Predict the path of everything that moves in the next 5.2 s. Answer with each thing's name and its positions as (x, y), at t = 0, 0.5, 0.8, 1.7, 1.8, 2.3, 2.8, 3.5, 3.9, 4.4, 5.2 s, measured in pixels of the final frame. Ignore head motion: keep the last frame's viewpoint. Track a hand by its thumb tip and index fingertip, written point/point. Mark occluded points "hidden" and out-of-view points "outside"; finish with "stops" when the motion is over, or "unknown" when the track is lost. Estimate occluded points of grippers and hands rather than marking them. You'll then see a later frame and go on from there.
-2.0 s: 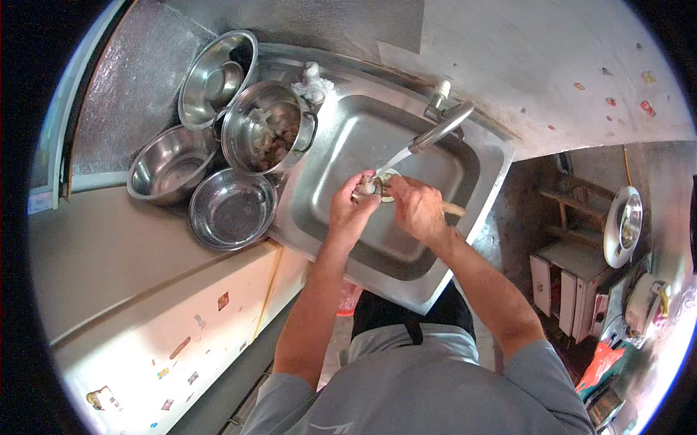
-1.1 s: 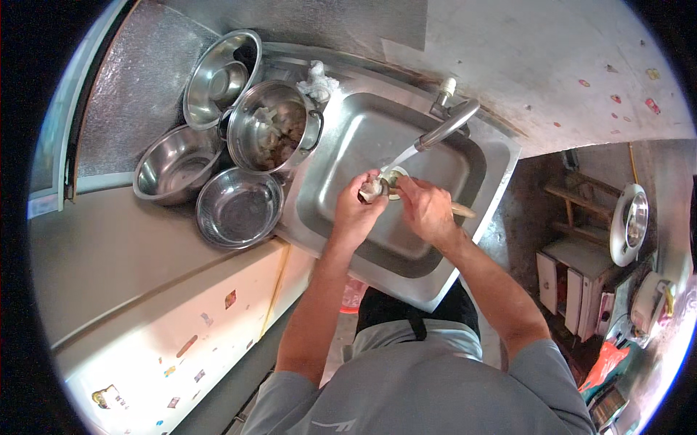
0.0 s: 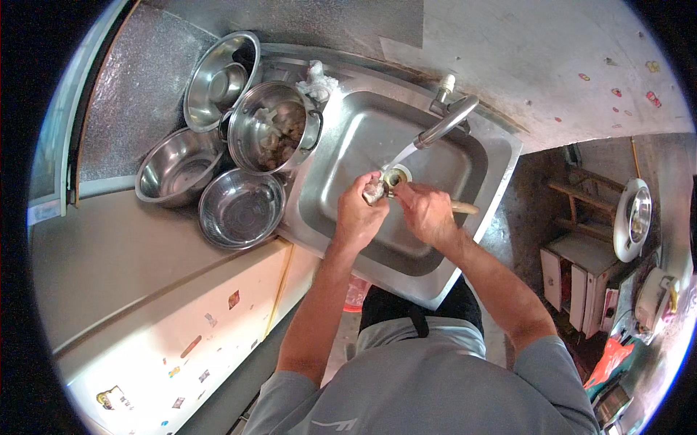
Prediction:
small knife with wooden handle: (454, 206) (454, 207) (454, 213) (454, 210) (456, 207) (454, 214) (457, 207) (457, 202) (458, 199) (463, 189) (458, 190)
pale piece of meat: (375, 191) (374, 193) (373, 189) (371, 196) (371, 196) (371, 194) (374, 189) (377, 185) (377, 184) (384, 162) (375, 175)
left hand: (384, 198)/(377, 174) (385, 200)/(379, 178) (388, 200)/(384, 180) (387, 203)/(379, 189) (386, 205)/(379, 190) (386, 202)/(381, 189) (386, 198)/(384, 185) (390, 194)/(388, 182) (391, 191)/(387, 177) (399, 168)/(397, 156) (385, 184)/(386, 168)
right hand: (408, 202)/(405, 193) (406, 202)/(403, 195) (406, 195)/(405, 188) (405, 204)/(403, 196) (405, 204)/(402, 196) (404, 197)/(404, 191) (407, 190)/(407, 183) (410, 190)/(406, 182) (409, 186)/(410, 180) (415, 165)/(415, 157) (408, 175)/(407, 169)

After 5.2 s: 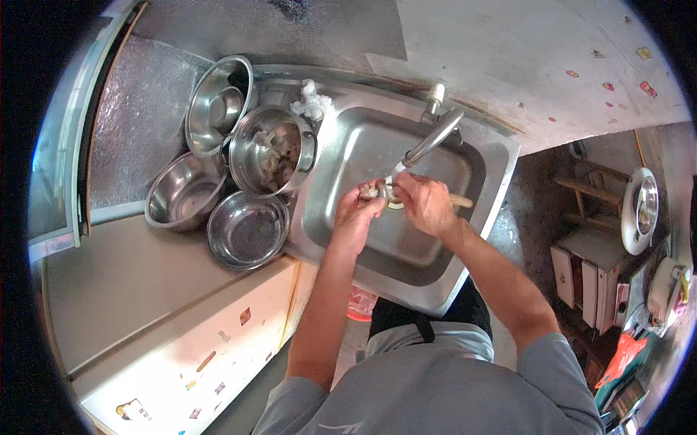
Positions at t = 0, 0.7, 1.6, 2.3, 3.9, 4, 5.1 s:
small knife with wooden handle: (454, 200) (460, 204) (404, 185) (447, 222) (445, 232) (446, 232) (393, 179)
left hand: (382, 200)/(383, 184) (387, 205)/(385, 189) (371, 186)/(377, 179) (373, 187)/(370, 178) (377, 199)/(370, 191) (377, 199)/(369, 192) (374, 191)/(369, 183)
right hand: (404, 189)/(402, 183) (409, 199)/(405, 192) (400, 192)/(402, 190) (399, 197)/(397, 189) (394, 201)/(397, 196) (394, 200)/(398, 195) (393, 188)/(396, 186)

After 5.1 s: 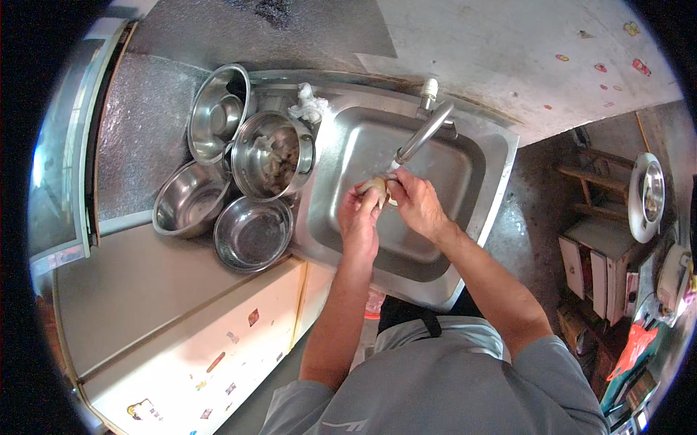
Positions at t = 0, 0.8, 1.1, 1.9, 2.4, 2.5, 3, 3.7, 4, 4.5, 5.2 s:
small knife with wooden handle: (392, 176) (450, 209) (451, 207) (453, 210) (450, 212) (453, 214) (453, 215) (453, 214) (455, 221) stops
left hand: (375, 189)/(370, 181) (373, 191)/(368, 186) (374, 193)/(370, 188) (377, 195)/(370, 190) (379, 194)/(372, 190) (379, 194)/(371, 190) (380, 194)/(372, 189) (386, 201)/(377, 195) (390, 197)/(383, 187) stops
right hand: (393, 185)/(396, 183) (405, 194)/(404, 189) (405, 195)/(404, 189) (405, 198)/(405, 191) stops

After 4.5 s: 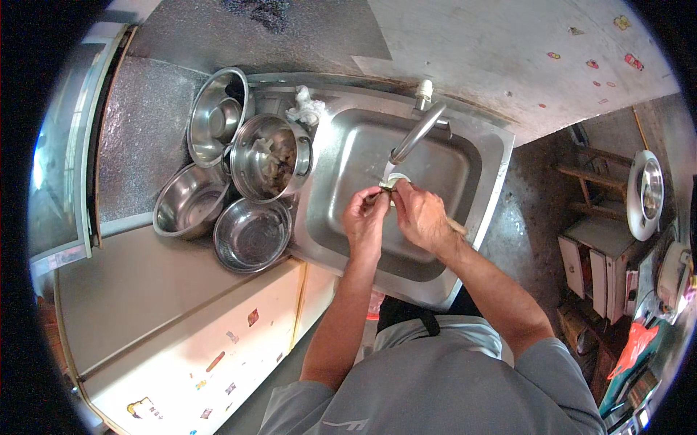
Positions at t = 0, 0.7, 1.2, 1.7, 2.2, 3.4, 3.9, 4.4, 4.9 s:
small knife with wooden handle: (450, 223) (450, 223) (451, 225) (453, 222) (454, 223) (402, 188) (427, 229) (422, 212) (428, 208)
pale piece of meat: (376, 198) (378, 200) (383, 196) (379, 197) (380, 197) (374, 200) (380, 186) (385, 176) (400, 179)
left hand: (386, 195)/(380, 187) (381, 194)/(376, 190) (381, 195)/(378, 187) (382, 196)/(378, 189) (384, 198)/(379, 190) (387, 195)/(380, 186) (392, 190)/(381, 167) (397, 181)/(381, 155) (387, 169)/(388, 163)
right hand: (397, 197)/(402, 193) (399, 199)/(403, 194) (400, 201)/(403, 194) (404, 201)/(404, 194) (405, 203)/(406, 196) (405, 195)/(409, 193) (389, 178)/(389, 176) (398, 167)/(396, 168) (402, 176)/(404, 173)

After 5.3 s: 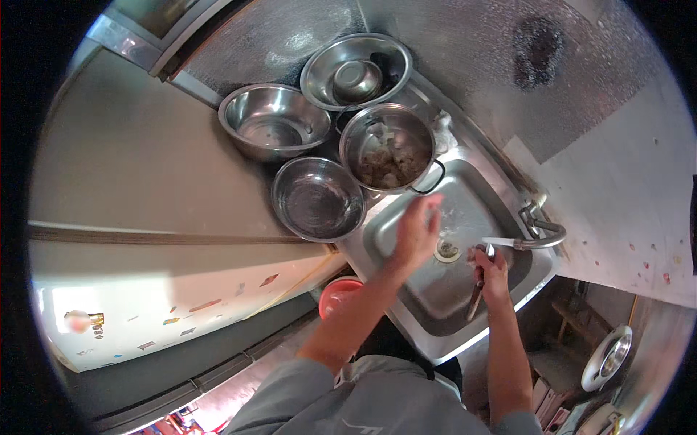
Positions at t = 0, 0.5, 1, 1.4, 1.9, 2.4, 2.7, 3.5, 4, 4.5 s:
small knife with wooden handle: (479, 286) (478, 305) (473, 303) (475, 306) (517, 320) (574, 369) (586, 378) (488, 254) (503, 291) (509, 292)
pale piece of meat: (474, 256) (472, 276) (470, 271) (473, 271) (520, 292) (592, 356) (611, 363) hidden hidden hidden
pale piece of meat with brown skin: hidden (379, 150) (400, 148) (451, 208) (480, 228) (450, 236) (455, 231) (466, 245) (458, 244) (470, 240)
left hand: (436, 210)/(437, 196) (381, 163)/(380, 152) (403, 152)/(408, 145) (452, 205)/(457, 209) (485, 238)/(482, 230) (455, 234)/(450, 231) (454, 236)/(449, 228) (468, 250)/(470, 238) (463, 249)/(463, 241) (477, 242)/(474, 235)
right hand: (477, 252)/(478, 251) (480, 270)/(479, 269) (475, 269)/(474, 267) (478, 271)/(476, 273) (526, 294)/(523, 291) (596, 354)/(594, 353) (609, 366)/(607, 365) (489, 264)/(490, 260) (478, 256)/(481, 253) (488, 249)/(490, 248)

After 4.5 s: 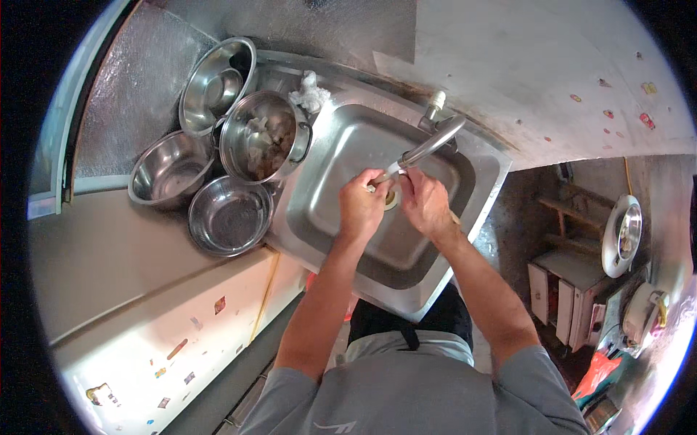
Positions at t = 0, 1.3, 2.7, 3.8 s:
right hand: (402, 182)/(406, 179) (446, 150)/(443, 154) (408, 181)/(411, 175) (410, 189)/(408, 184)

